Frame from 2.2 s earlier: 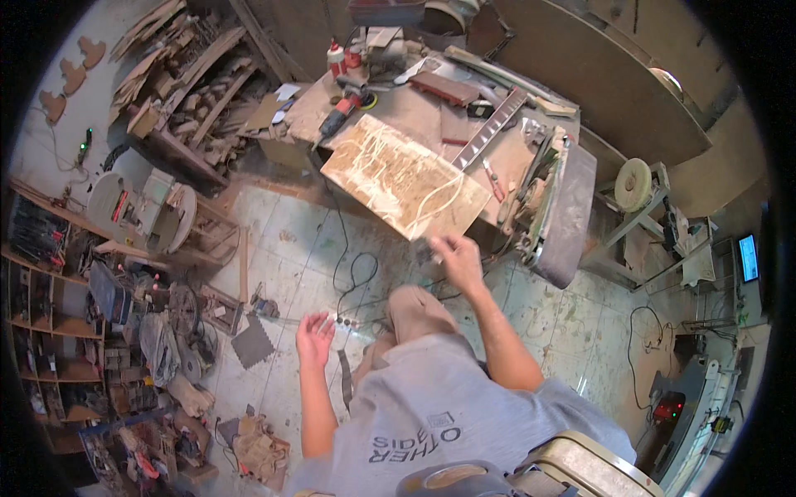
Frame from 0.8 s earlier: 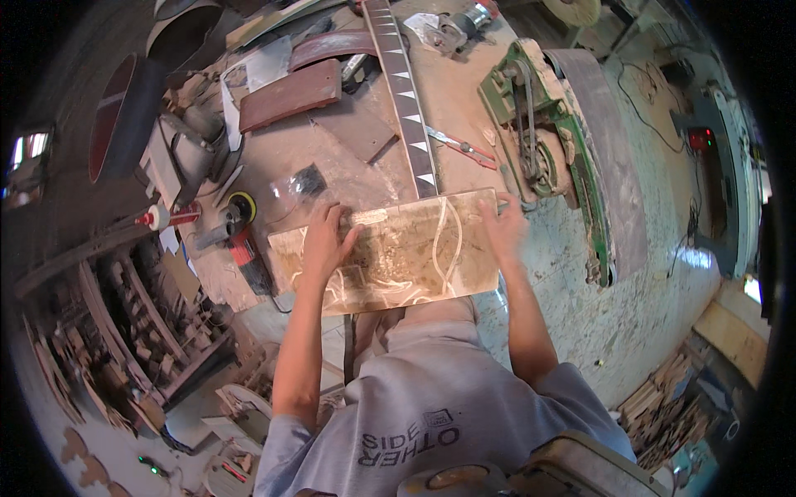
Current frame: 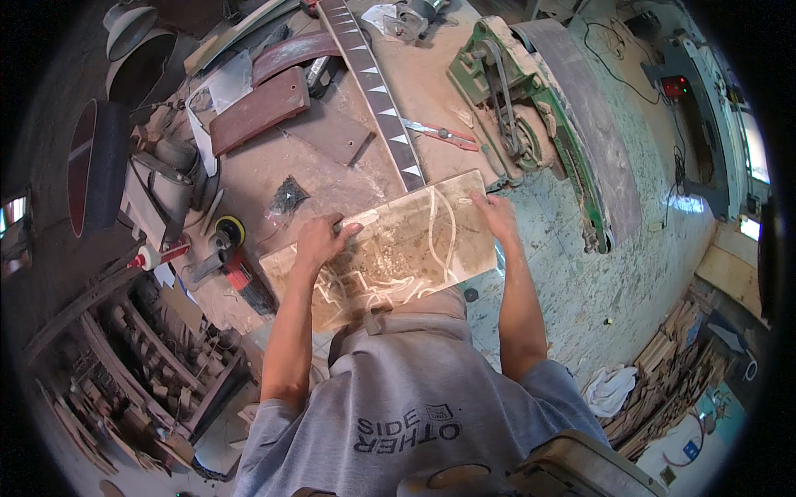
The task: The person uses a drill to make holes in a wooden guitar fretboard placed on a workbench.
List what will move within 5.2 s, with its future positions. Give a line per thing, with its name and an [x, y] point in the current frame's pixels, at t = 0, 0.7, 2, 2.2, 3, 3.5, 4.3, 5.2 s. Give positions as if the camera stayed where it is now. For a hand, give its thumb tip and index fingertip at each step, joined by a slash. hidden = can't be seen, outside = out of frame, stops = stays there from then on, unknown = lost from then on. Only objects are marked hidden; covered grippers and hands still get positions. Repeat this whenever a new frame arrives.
red and black cordless drill: hidden hidden hidden [314, 4] [314, 4] [314, 4] [314, 4] [294, 8]
curved maroon sanding belt: [296, 52] [296, 52] [296, 52] [296, 52] [296, 52] [296, 52] [296, 52] [309, 34]
left hand: [360, 227]/[340, 223] [421, 207]/[391, 206] [419, 198]/[390, 198] [418, 198]/[390, 199] [422, 199]/[395, 198] [429, 205]/[404, 207] [435, 205]/[415, 206] [436, 203]/[414, 202]
right hand: [472, 194]/[480, 207] [468, 195]/[475, 207] [447, 152]/[451, 152] [433, 139]/[429, 134] [398, 78]/[397, 77] [314, 5]/outside [303, 15]/outside [301, 16]/[317, 3]

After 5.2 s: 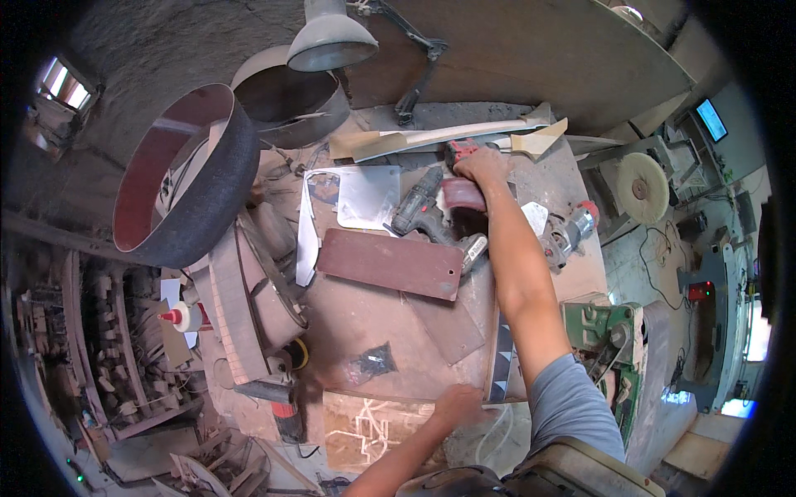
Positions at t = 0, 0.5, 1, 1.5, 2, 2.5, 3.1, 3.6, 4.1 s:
red and black cordless drill: [461, 155] [461, 124] [397, 246] [400, 418] [392, 431] [496, 442] [548, 491] [537, 489] [518, 491]
curved maroon sanding belt: [463, 196] [473, 209] [462, 220] stops
left hand: [498, 415]/[474, 402] [494, 413]/[468, 401] [492, 396]/[475, 384] [416, 424]/[423, 385] [411, 446]/[409, 402] [496, 471]/[492, 436] [511, 360]/[508, 356] [524, 362]/[525, 353] [481, 428]/[486, 426]
right hand: [463, 169]/[479, 161] [448, 151]/[457, 135] [397, 294]/[425, 250] [431, 459]/[435, 415] [529, 316]/[531, 308] [479, 475]/[495, 440] outside/[533, 486] outside/[521, 488] outside/[501, 493]

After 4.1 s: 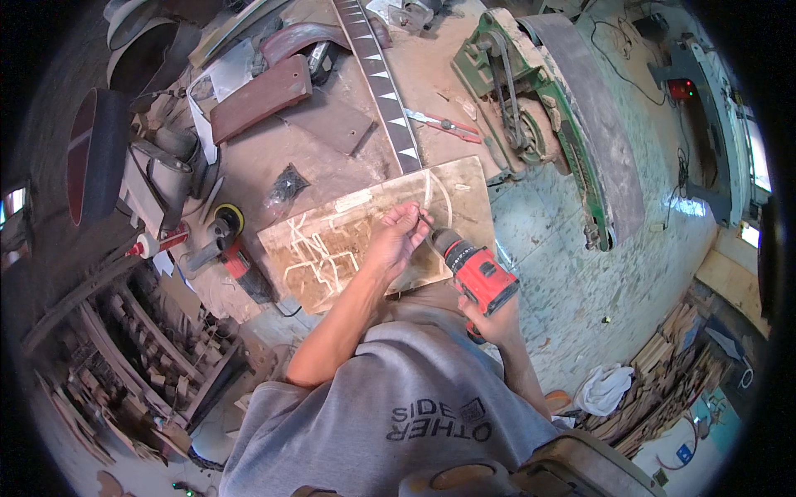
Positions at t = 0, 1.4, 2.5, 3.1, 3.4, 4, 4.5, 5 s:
red and black cordless drill: [479, 273] [456, 244] [461, 227] [463, 223] [464, 223] [459, 216] [462, 214] [476, 225]
left hand: [412, 208]/[419, 206] [417, 203]/[425, 202] [417, 201]/[394, 191] stops
right hand: [463, 303]/[461, 280] [451, 274]/[461, 266] [457, 259]/[470, 253] [461, 253]/[474, 246] [464, 253]/[474, 245] [463, 245]/[479, 231] [460, 244]/[478, 226] [476, 255]/[489, 245]

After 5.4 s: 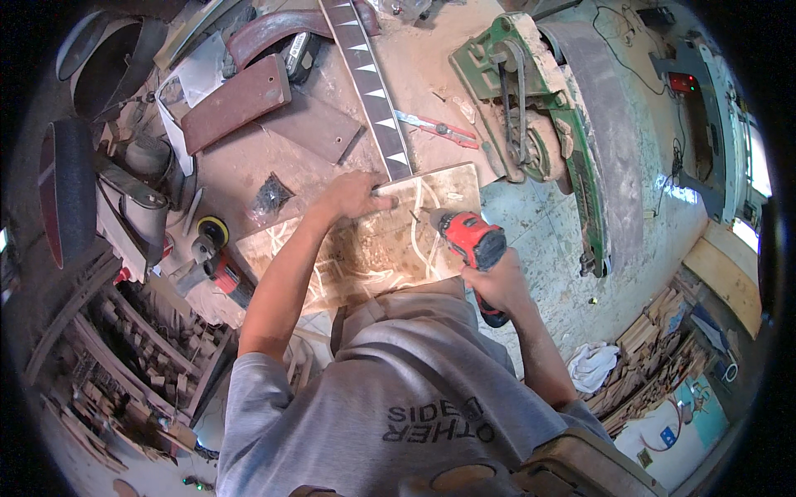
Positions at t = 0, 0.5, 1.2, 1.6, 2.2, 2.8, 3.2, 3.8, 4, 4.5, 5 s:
red and black cordless drill: [470, 236] [465, 232] [475, 231] [477, 238] [464, 246] [443, 255] [449, 248] [447, 243] [446, 243] [452, 239] [454, 237]
left hand: [395, 205]/[382, 185] [396, 201]/[379, 182] [402, 212]/[406, 207] [401, 209]/[404, 205] [403, 213]/[407, 207] [404, 213]/[407, 205] [403, 217]/[409, 204] stops
right hand: [464, 271]/[475, 263] [464, 264]/[467, 252] [466, 266]/[464, 247] [468, 274]/[463, 247] [465, 280]/[473, 259] [449, 287]/[453, 267] [449, 280]/[464, 267] [448, 275]/[463, 265] [450, 275]/[463, 266] [457, 272]/[468, 259] [456, 269]/[469, 256]

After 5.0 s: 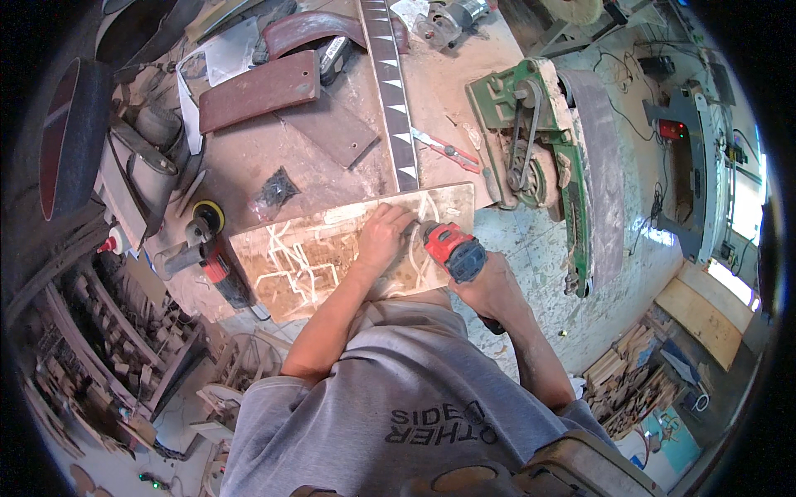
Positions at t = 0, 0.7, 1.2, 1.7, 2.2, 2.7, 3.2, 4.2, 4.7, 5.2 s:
left hand: [405, 228]/[414, 216] [402, 207]/[384, 192] [406, 209]/[388, 196] [405, 210]/[388, 198] [407, 210]/[387, 199] [407, 210]/[389, 200] [407, 210]/[388, 200] [409, 210]/[387, 203] [419, 213]/[387, 207] [417, 213]/[385, 206]
right hand: [453, 280]/[464, 270] [445, 280]/[467, 264] [450, 282]/[477, 261] [450, 278]/[467, 254] [448, 277]/[453, 241] [454, 271]/[452, 242] [453, 274]/[456, 245] [458, 271]/[467, 248] [457, 272]/[460, 246] [462, 257]/[461, 235]

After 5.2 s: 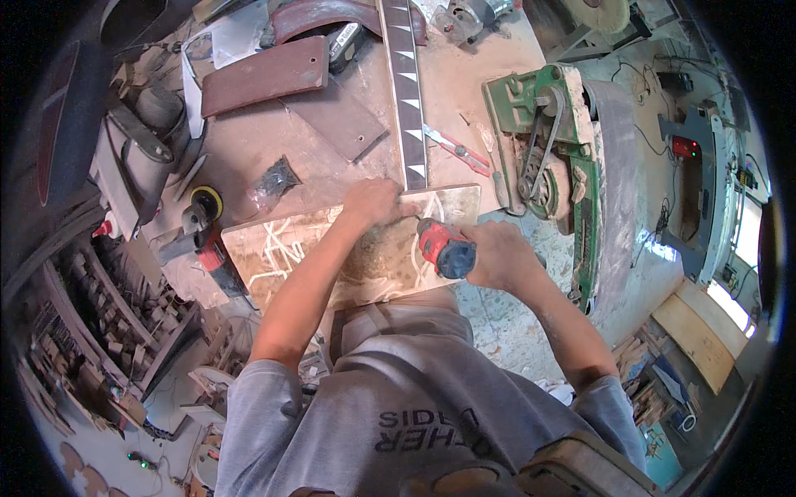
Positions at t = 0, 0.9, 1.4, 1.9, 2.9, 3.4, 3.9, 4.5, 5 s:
red and black cordless drill: [445, 248] [486, 256] [490, 260] [508, 304] [459, 286] [444, 281] [444, 274] [448, 268] [451, 266]
left hand: [422, 213]/[389, 202] [401, 222]/[391, 200] [406, 183]/[386, 171] [454, 116]/[460, 107] [401, 234]/[403, 229] stops
right hand: [465, 263]/[466, 240] [467, 277]/[469, 259] [468, 280]/[474, 266] [484, 317]/[488, 298] [443, 314]/[448, 298] [432, 309]/[441, 309] [436, 306]/[445, 300] [443, 301]/[453, 290] [445, 298]/[454, 289]

